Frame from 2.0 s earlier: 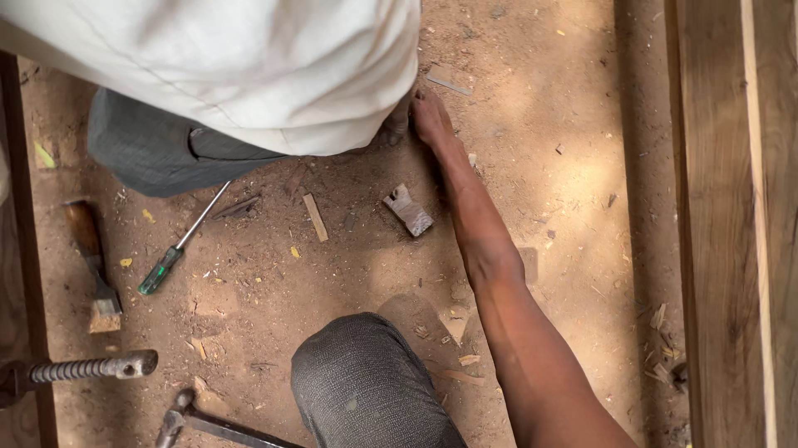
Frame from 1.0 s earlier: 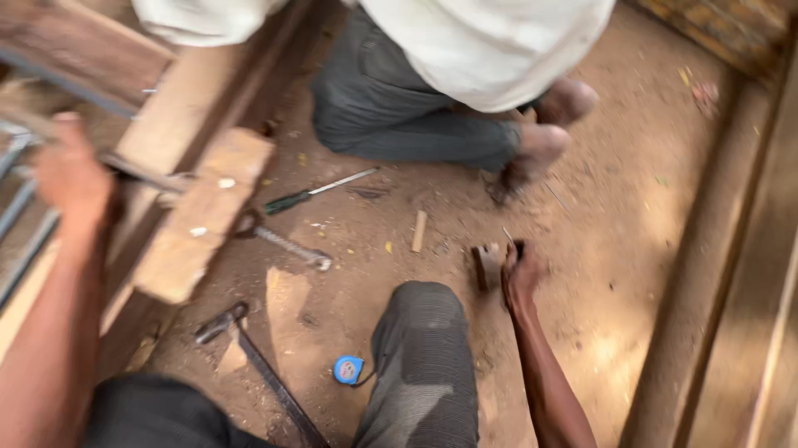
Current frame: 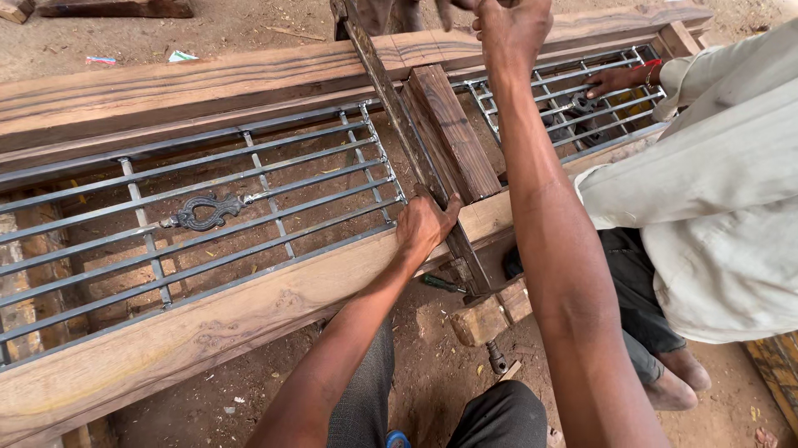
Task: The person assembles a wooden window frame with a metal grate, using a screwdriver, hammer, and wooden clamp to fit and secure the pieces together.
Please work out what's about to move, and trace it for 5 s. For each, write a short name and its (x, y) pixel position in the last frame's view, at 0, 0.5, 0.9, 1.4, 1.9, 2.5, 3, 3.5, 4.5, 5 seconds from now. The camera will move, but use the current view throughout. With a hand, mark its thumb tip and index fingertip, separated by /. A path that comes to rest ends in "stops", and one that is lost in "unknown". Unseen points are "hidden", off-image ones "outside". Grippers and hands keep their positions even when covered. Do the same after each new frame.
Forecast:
long metal bar clamp with wooden block: (494, 311) (487, 328) (492, 295) (490, 292) (489, 289) (492, 288) (490, 287) (487, 291) (489, 285) (484, 278)
left hand: (457, 198)/(432, 214) (451, 210)/(420, 207) (456, 192)/(424, 198) (456, 191)/(425, 203) (460, 189)/(427, 198) (459, 187)/(428, 197) (455, 189)/(430, 208) (452, 190)/(426, 205) (452, 185)/(426, 200) unknown
right hand: outside/(485, 1) (535, 212)/(534, 201) (503, 335)/(493, 337) (496, 333)/(483, 338) (500, 353)/(488, 352) (506, 356)/(487, 355) (504, 356)/(494, 353) (505, 347)/(491, 347) (478, 332)/(481, 344) (505, 348)/(496, 325)

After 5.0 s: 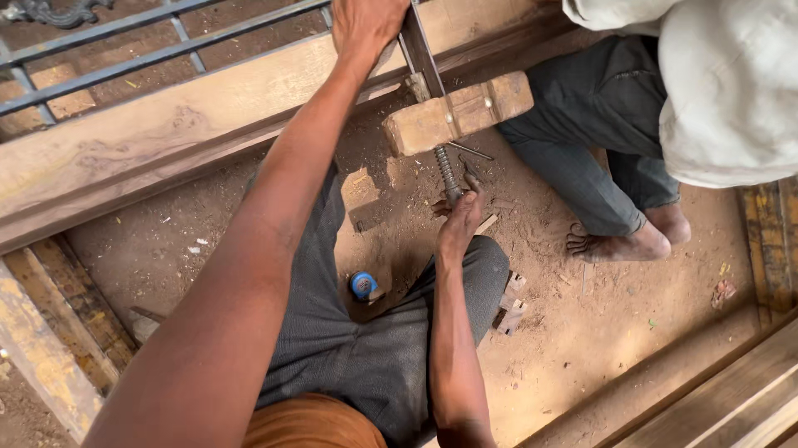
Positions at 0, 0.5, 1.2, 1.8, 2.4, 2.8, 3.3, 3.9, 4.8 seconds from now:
long metal bar clamp with wooden block: (454, 113) (457, 120) (458, 121) (458, 126) (457, 129) (456, 131) (454, 128) (452, 129) (449, 136)
right hand: (467, 195)/(463, 175) (450, 201)/(468, 189) (460, 207)/(460, 203) (445, 204)/(454, 204) (479, 195)/(455, 197) (468, 205)/(459, 202) (472, 196)/(455, 199) (427, 195)/(455, 188) (434, 204)/(436, 204)

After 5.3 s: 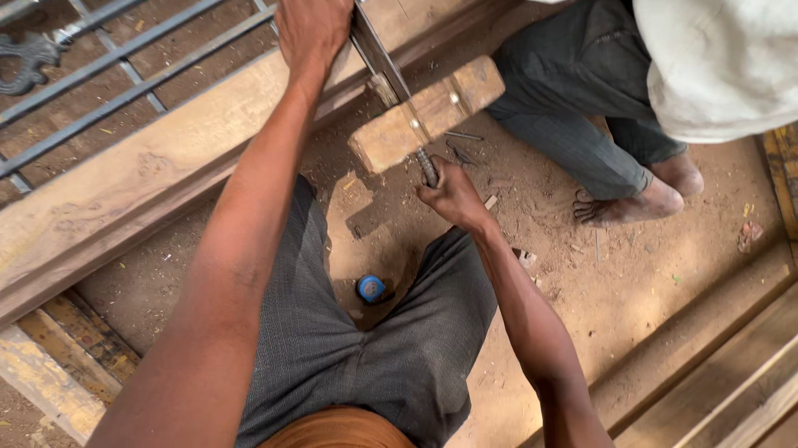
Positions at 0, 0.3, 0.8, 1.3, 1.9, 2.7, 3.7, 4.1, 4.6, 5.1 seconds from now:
green-handled screwdriver: (461, 136) (461, 136) (449, 141) (439, 291) (393, 289) (365, 248) (504, 172) (445, 188) (394, 219) (384, 250)
long metal bar clamp with wooden block: (424, 116) (417, 116) (407, 116) (422, 119) (431, 111) (428, 113) (436, 127) stops
right hand: (416, 191)/(419, 172) (444, 164)/(442, 161) (404, 145)/(398, 134) (433, 311)/(444, 304) (381, 343)/(389, 337) (355, 268)/(340, 271) (535, 141)/(537, 138) (466, 166)/(452, 167) (391, 215)/(366, 213) (389, 270)/(347, 279)

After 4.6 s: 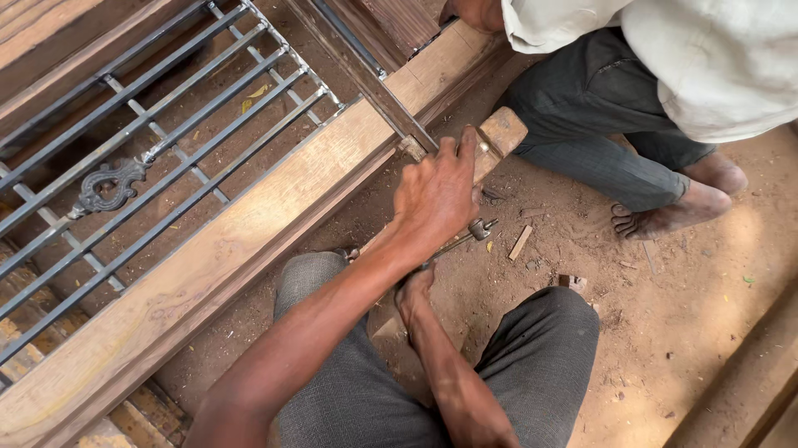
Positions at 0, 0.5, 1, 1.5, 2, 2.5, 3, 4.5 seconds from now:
green-handled screwdriver: (434, 253) (439, 282) (445, 278) (452, 298) (506, 253) (561, 206) (566, 176) (519, 203)
long metal bar clamp with wooden block: (459, 162) (457, 166) (465, 169) (465, 169) (465, 169) (458, 160) (453, 167) (455, 179)
left hand: (466, 193)/(460, 129) (464, 187)/(468, 127) (409, 301)/(426, 280) (458, 332)/(429, 355) (679, 130)/(647, 160) (541, 136)/(537, 101) (515, 142)/(518, 119) (516, 156)/(520, 132)
right hand: (430, 249)/(406, 252) (441, 306)/(404, 322) (436, 293)/(399, 302) (546, 281)/(510, 292) (759, 194)/(691, 155) (670, 114)/(651, 117) (675, 89)/(655, 92) (547, 140)/(549, 153)

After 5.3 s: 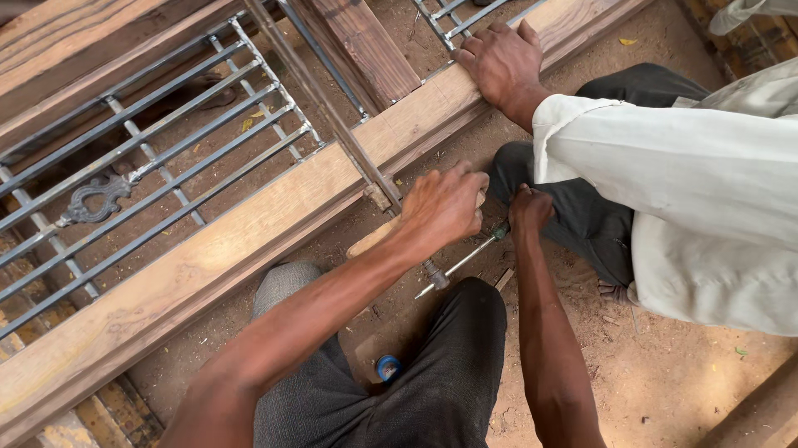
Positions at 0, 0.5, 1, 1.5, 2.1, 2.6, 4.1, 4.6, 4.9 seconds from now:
green-handled screwdriver: (491, 239) (489, 225) (581, 262) (406, 418) (389, 410) (385, 410) (342, 410) (329, 386) (321, 380)
long metal bar clamp with wooden block: (407, 218) (410, 210) (395, 206) (402, 231) (402, 231) (402, 231) (393, 276) (380, 252) (397, 237)
left hand: (464, 217)/(478, 184) (463, 195)/(461, 180) (459, 190)/(458, 185) (412, 319)/(418, 307) (380, 394)/(403, 383) (382, 398)/(404, 385) (327, 424)/(348, 418) (320, 389)/(334, 401) (320, 382)/(328, 395)
right hand: (525, 186)/(517, 201) (514, 185)/(507, 195) (605, 264)/(616, 261) outside outside outside (351, 372)/(324, 340) (339, 328)/(324, 273) (320, 305)/(326, 265)

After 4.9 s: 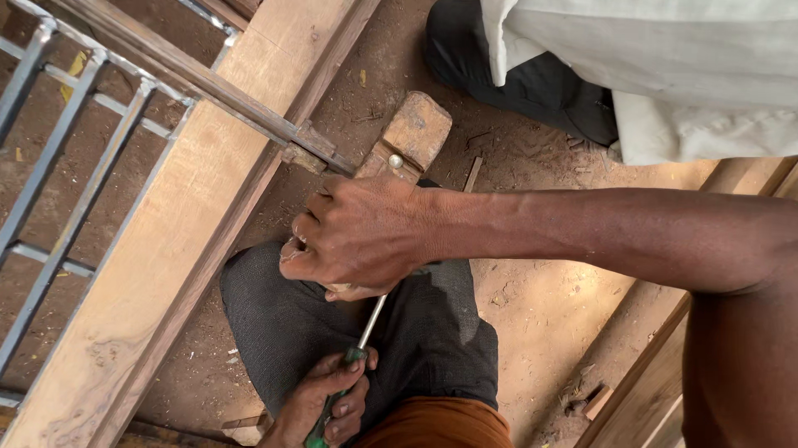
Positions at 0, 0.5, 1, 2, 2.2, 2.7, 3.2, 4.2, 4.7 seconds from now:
green-handled screwdriver: (358, 352) (383, 342) (392, 362) (390, 335) (391, 324) (387, 344) (382, 366) hidden hidden
long metal bar clamp with wooden block: (378, 174) (351, 172) (355, 198) (339, 202) (334, 201) (290, 281) (290, 281) (285, 261) (297, 196)
left hand: (358, 355)/(371, 362) (353, 343)/(366, 325) outside (407, 389)/(388, 400) (421, 359)/(399, 375) (403, 366)/(412, 382) (312, 325)/(359, 322) (303, 204)/(247, 173) (324, 172)/(278, 155)
right hand: (324, 296)/(308, 248) (335, 296)/(310, 244) (342, 328)/(292, 259) (271, 279)/(296, 264) (251, 271)/(263, 251) (306, 243)/(284, 235) (419, 375)/(362, 293) (392, 321)/(369, 307) (361, 277)/(346, 264)

